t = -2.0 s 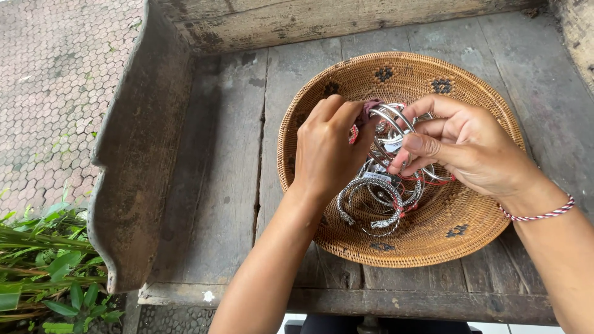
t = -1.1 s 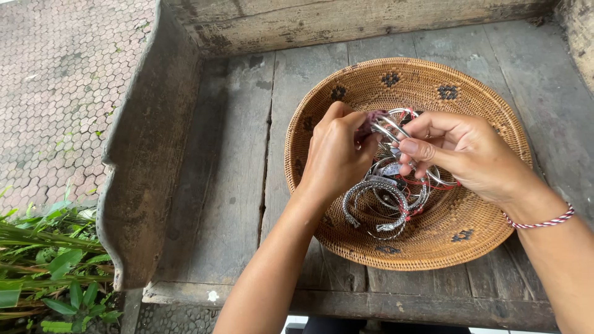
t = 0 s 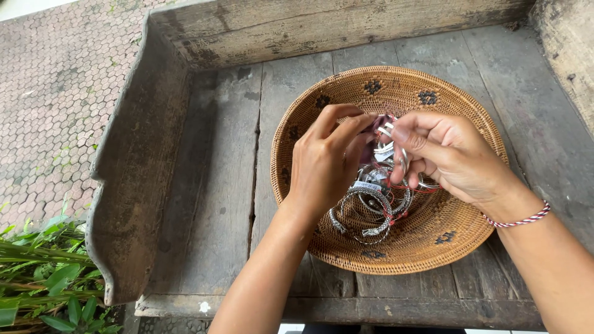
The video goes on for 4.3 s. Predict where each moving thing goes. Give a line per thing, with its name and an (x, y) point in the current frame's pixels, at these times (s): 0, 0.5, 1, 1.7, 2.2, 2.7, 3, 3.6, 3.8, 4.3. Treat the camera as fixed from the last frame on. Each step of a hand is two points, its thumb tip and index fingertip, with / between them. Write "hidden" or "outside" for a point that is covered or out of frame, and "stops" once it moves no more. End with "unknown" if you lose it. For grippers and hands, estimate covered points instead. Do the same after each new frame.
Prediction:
silver double-band bangle: (394, 147) (392, 159) (377, 147) (396, 156) (381, 141) (381, 141) (397, 163) (375, 136) (372, 140) (388, 148)
small purple polishing cloth: (373, 130) (377, 144) (358, 136) (387, 130) (363, 132) (362, 138) (382, 144) (357, 128) (359, 141) (369, 144)
left hand: (364, 133)/(374, 115) (376, 136)/(371, 135) (358, 137)/(356, 135) (375, 137)/(384, 123) (366, 133)/(361, 135) (364, 132)/(359, 134) (379, 141)/(380, 134) (353, 130)/(347, 134) (369, 140)/(370, 148) (366, 134)/(369, 126)
right hand: (396, 136)/(395, 149) (389, 147)/(388, 158) (385, 158)/(387, 168) (396, 141)/(392, 156) (397, 154)/(390, 162) (400, 153)/(388, 164) (392, 147)/(383, 157) (386, 169)/(375, 161) (386, 182)/(378, 174) (386, 152)/(384, 155)

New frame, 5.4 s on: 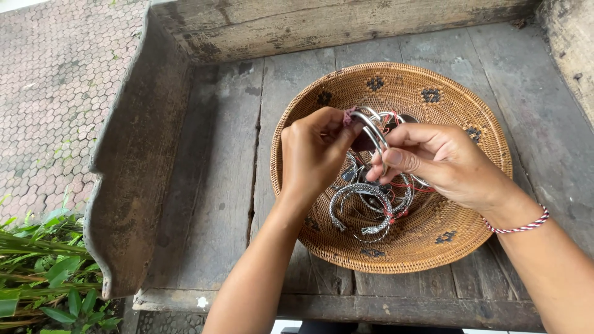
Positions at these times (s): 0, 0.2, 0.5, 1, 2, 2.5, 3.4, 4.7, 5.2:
silver double-band bangle: (371, 135) (375, 146) (371, 138) (380, 111) (379, 141) (372, 128) (360, 137) (379, 122) (377, 144)
small purple polishing cloth: (352, 122) (365, 124) (355, 116) (351, 120) (366, 120) (355, 127) (346, 126) (354, 130) (365, 127)
left hand: (361, 124)/(352, 132) (355, 125)/(366, 116) (353, 121)/(357, 112) (357, 127)/(354, 130) (361, 119)/(365, 117) (370, 138)/(362, 151) (363, 138)/(358, 148) (366, 134)/(359, 143) (358, 123)/(366, 116)
right hand: (386, 160)/(374, 161) (382, 161)/(375, 162) (381, 179)/(372, 161) (392, 148)/(376, 156) (382, 174)/(378, 182) (374, 177)/(368, 172) (367, 181)/(368, 173) (383, 161)/(386, 144) (380, 167)/(376, 171)

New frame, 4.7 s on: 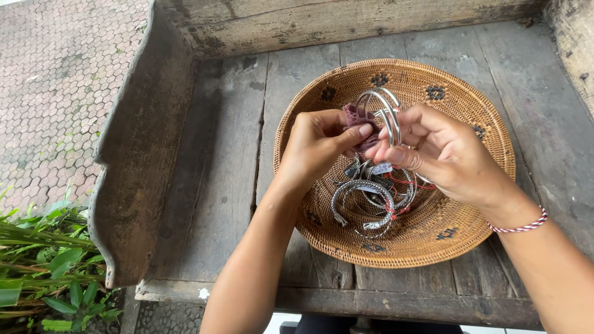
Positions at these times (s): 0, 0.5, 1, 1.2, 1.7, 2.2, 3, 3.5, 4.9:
silver double-band bangle: (383, 117) (381, 140) (383, 117) (383, 119) (379, 125) (380, 137) (377, 118) (392, 93) (388, 134)
small purple polishing cloth: (358, 125) (369, 122) (361, 126) (358, 119) (357, 116) (361, 125) (357, 124) (354, 97) (373, 116)
left hand: (370, 130)/(363, 139) (362, 118)/(370, 111) (374, 130)/(367, 144) (366, 121)/(359, 125) (363, 114)/(355, 123) (362, 121)/(361, 126) (371, 132)/(372, 137) (353, 104)/(361, 94) (381, 121)/(389, 104)
right hand: (387, 157)/(390, 140) (383, 163)/(379, 167) (389, 162)/(382, 161) (393, 152)/(384, 148) (388, 150)/(382, 143) (387, 153)/(377, 148) (385, 161)/(374, 144) (392, 133)/(386, 122) (384, 163)/(374, 139)

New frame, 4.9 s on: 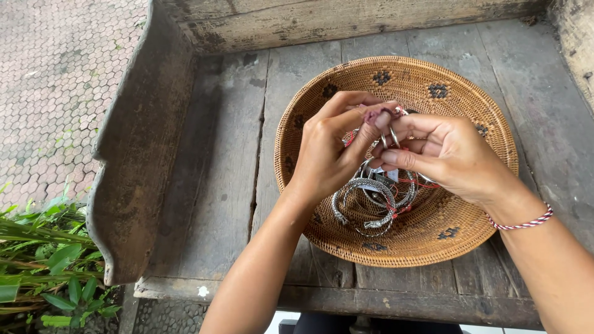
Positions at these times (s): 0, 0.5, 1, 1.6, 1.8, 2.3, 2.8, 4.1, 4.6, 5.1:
silver double-band bangle: (390, 134) (391, 130) (382, 124) (387, 124) (397, 128) (395, 128) (394, 129) (400, 130) (391, 129) (393, 127)
small purple polishing cloth: (376, 115) (369, 112) (360, 103) (369, 107) (377, 112) (377, 110) (375, 107) (377, 110) (373, 109) (371, 107)
left hand: (383, 121)/(392, 103) (378, 115)/(389, 94) (363, 103)/(378, 96) (370, 106)/(382, 93) (385, 124)/(403, 100) (384, 124)/(404, 101) (383, 121)/(400, 96) (390, 128)/(410, 106) (378, 114)/(392, 92) (377, 114)/(391, 89)
right hand: (386, 163)/(376, 138) (389, 144)/(383, 152) (386, 153)/(375, 150) (389, 148)/(382, 149) (392, 144)/(385, 140) (396, 141)/(384, 135) (394, 141)/(383, 135) (395, 140)/(389, 141) stops

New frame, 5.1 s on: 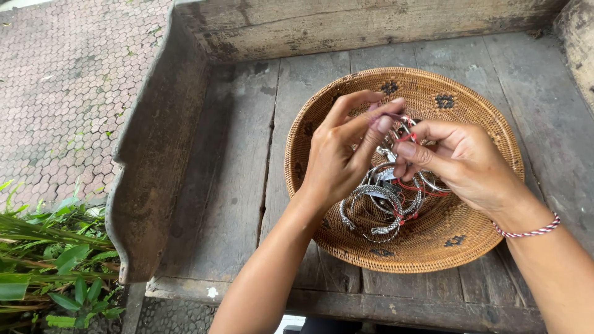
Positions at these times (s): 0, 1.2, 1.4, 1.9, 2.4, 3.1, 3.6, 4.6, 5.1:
silver double-band bangle: (401, 135) (403, 136) (403, 133) (412, 137) (402, 136) (418, 144) (411, 143) (404, 134) (393, 129)
small purple polishing cloth: (380, 116) (383, 123) (381, 122) (388, 123) (381, 121) (392, 125) (389, 123) (382, 119) (357, 110)
left hand: (385, 123)/(399, 100) (394, 129)/(405, 106) (393, 132)/(405, 107) (400, 143)/(419, 117) (391, 128)/(405, 107) (405, 146)/(423, 125) (400, 142)/(420, 122) (383, 125)/(396, 101) (368, 115)/(369, 108)

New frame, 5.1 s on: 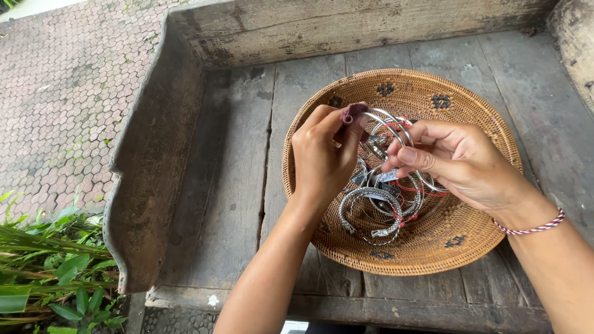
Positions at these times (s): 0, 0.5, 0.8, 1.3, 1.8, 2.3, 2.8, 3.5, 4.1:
silver double-band bangle: (389, 132) (401, 143) (404, 146) (393, 149) (394, 137) (396, 144) (388, 139) (395, 138) (398, 142)
small purple polishing cloth: (353, 114) (375, 124) (390, 136) (373, 131) (377, 132) (384, 135) (364, 123) (359, 123) (407, 137)
left hand: (363, 118)/(365, 112) (363, 126)/(378, 105) (372, 139)/(401, 110) (367, 126)/(382, 112) (369, 130)/(382, 106) (371, 140)/(394, 110) (356, 129)/(366, 112) (340, 132)/(354, 94) (394, 145)/(410, 126)
right hand: (401, 156)/(390, 154) (406, 159)/(392, 159) (406, 152)/(399, 150) (402, 133)/(389, 125) (391, 157)/(380, 157) (393, 163)/(385, 160) (392, 163)/(369, 150) (395, 153)/(381, 166) (395, 159)/(388, 166)

